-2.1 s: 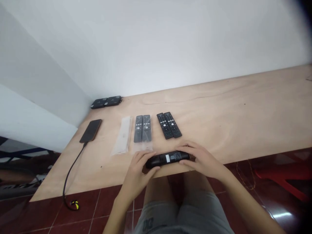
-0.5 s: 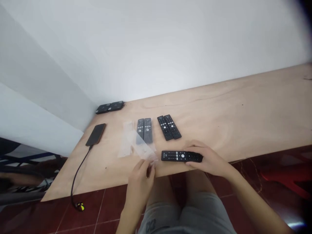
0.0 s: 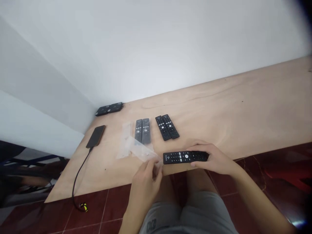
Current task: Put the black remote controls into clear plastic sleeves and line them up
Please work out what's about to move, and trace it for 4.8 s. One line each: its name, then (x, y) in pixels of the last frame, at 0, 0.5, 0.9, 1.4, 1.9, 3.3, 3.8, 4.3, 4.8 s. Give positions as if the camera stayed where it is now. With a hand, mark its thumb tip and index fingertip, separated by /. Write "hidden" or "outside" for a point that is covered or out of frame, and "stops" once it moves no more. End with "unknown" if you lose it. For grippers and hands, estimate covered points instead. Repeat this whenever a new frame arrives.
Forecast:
black remote control: (186, 157) (185, 161) (185, 162) (184, 164) (183, 158) (181, 158) (180, 161) (179, 160) (176, 159)
clear plastic sleeve: (142, 151) (144, 150) (144, 150) (148, 151) (144, 153) (139, 165) (143, 167) (146, 168) (145, 169)
left hand: (158, 169)/(159, 165) (158, 164)/(160, 166) (158, 162)/(160, 165) (160, 165)/(163, 166) (162, 168)/(166, 161) (160, 172)/(161, 154) (163, 171)/(164, 160) (164, 170)/(164, 152) (162, 168)/(162, 149)
right hand: (191, 164)/(184, 152) (191, 169)/(185, 157) (191, 170)/(186, 157) (191, 172)/(184, 157) (189, 165)/(182, 152) (186, 165)/(180, 153) (185, 169)/(179, 156) (184, 167)/(177, 154) (181, 165)/(174, 152)

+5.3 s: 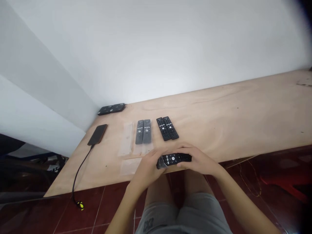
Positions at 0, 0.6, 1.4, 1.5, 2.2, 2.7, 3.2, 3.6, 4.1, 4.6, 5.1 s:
black remote control: (172, 159) (167, 161) (153, 164) (150, 165) (179, 159) (168, 153) (154, 133) (153, 130) stops
black remote control: (164, 129) (164, 129) (164, 129) (164, 129) (164, 129) (164, 129) (164, 129) (164, 129) (164, 133) (174, 154) (167, 155)
clear plastic sleeve: (145, 164) (147, 167) (152, 165) (152, 165) (181, 159) (170, 155) (154, 136) (153, 133) stops
left hand: (162, 166)/(168, 150) (168, 166)/(170, 150) (170, 163)/(173, 148) (171, 162)/(176, 149) (174, 164)/(176, 156) (147, 150)/(149, 150) (147, 152)/(149, 150) (147, 155)/(153, 150) (149, 154)/(151, 150) (155, 164)/(156, 153) (151, 160)/(154, 155)
right hand: (177, 166)/(170, 153) (172, 167)/(165, 154) (178, 153)/(172, 143) (174, 156)/(170, 142) (197, 162)/(190, 158) (178, 167)/(172, 161) (154, 149)/(153, 141) (158, 150)/(156, 148) (166, 151)/(163, 149) (190, 156)/(187, 158) (182, 156)/(175, 151)

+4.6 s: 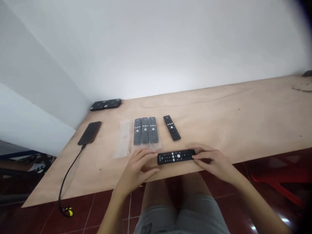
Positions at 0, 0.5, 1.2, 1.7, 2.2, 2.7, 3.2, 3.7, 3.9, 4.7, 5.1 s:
black remote control: (176, 156) (168, 158) (168, 160) (168, 159) (169, 161) (169, 163) (170, 160) (174, 156) (176, 156) (182, 162) (178, 160)
clear plastic sleeve: (123, 138) (123, 138) (123, 138) (123, 138) (123, 138) (123, 138) (123, 138) (127, 144) (135, 148) (139, 156) (141, 154)
left hand: (157, 167)/(158, 156) (153, 163)/(156, 158) (159, 160)/(159, 155) (160, 166)/(162, 154) (151, 169)/(151, 159) (162, 169)/(163, 158) (137, 160)/(142, 153) (137, 162)/(139, 160) (153, 164)/(155, 162) (162, 164)/(165, 160) (158, 168)/(165, 160)
right hand: (195, 160)/(191, 162) (185, 160)/(179, 154) (178, 163)/(174, 151) (179, 162)/(174, 151) (180, 163)/(174, 154) (180, 165)/(173, 155) (180, 164)/(173, 155) (179, 163)/(177, 149) (182, 162)/(176, 150) (189, 170)/(181, 157) (186, 167)/(177, 154)

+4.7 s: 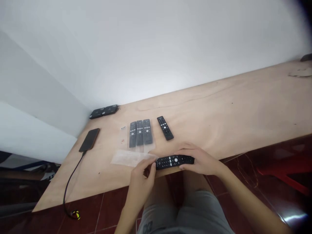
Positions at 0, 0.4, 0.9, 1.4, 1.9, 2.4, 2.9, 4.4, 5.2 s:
black remote control: (175, 161) (171, 159) (166, 159) (159, 163) (151, 166) (158, 164) (178, 157) (154, 130) (154, 130)
black remote control: (165, 128) (165, 128) (165, 128) (165, 128) (165, 128) (165, 128) (165, 128) (168, 132) (160, 163)
clear plastic sleeve: (133, 159) (135, 156) (132, 169) (135, 174) (140, 170) (160, 164) (179, 158) (155, 134) (155, 134)
left hand: (155, 164)/(158, 160) (151, 168)/(157, 160) (158, 169)/(159, 155) (157, 169)/(160, 154) (157, 167)/(160, 152) (161, 169)/(164, 159) (153, 154)/(156, 149) (154, 161)/(155, 154) (148, 169)/(150, 164)
right hand: (180, 168)/(172, 156) (178, 165)/(169, 153) (172, 164)/(162, 153) (166, 168)/(158, 155) (172, 157)/(165, 149) (182, 155)/(179, 150) (192, 168)/(186, 162) (171, 147)/(169, 143) (174, 161)/(170, 160)

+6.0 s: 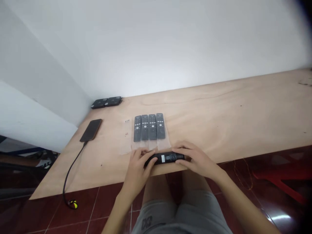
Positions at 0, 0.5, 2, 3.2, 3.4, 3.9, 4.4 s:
black remote control: (164, 159) (163, 159) (168, 151) (169, 159) (168, 159) (160, 159) (150, 161)
clear plastic sleeve with label: (126, 136) (126, 136) (126, 146) (131, 162) (131, 169) (134, 167) (144, 164)
left hand: (154, 158)/(156, 152) (147, 166)/(149, 155) (136, 163)/(136, 165) (149, 168)/(156, 159) (157, 166)/(160, 153) (152, 168)/(155, 151) (162, 158)/(167, 146)
right hand: (177, 161)/(170, 152) (178, 161)/(170, 151) (175, 152)/(171, 146) (178, 163)/(169, 152) (176, 164)/(166, 152) (179, 154)/(172, 144) (170, 154)/(164, 146)

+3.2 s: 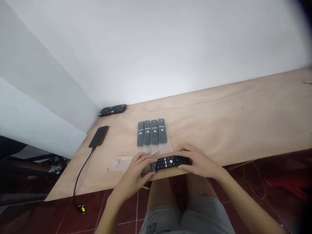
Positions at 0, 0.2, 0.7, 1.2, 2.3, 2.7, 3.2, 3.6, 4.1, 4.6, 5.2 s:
black remote control: (170, 162) (169, 162) (162, 162) (152, 164) (153, 167) (176, 163) (194, 143) (171, 129) stops
clear plastic sleeve with label: (135, 165) (135, 172) (138, 170) (146, 167) (157, 166) (178, 163) (196, 145) (172, 132) stops
left hand: (152, 172)/(158, 163) (159, 169)/(162, 156) (154, 171)/(157, 155) (164, 161)/(169, 150) (167, 167)/(169, 154) (175, 172)/(176, 158) (144, 155)/(147, 153) (149, 158)/(151, 152) (148, 158)/(150, 157) (151, 161)/(155, 157) (153, 164)/(157, 156)
right hand: (180, 166)/(170, 155) (177, 167)/(168, 156) (180, 157)/(173, 148) (171, 158)/(166, 150) (181, 159)/(175, 147) (190, 159)/(184, 152) (203, 150)/(203, 146) (175, 135)/(175, 132) (178, 150)/(175, 150) (173, 159)/(168, 153) (173, 160)/(166, 152)

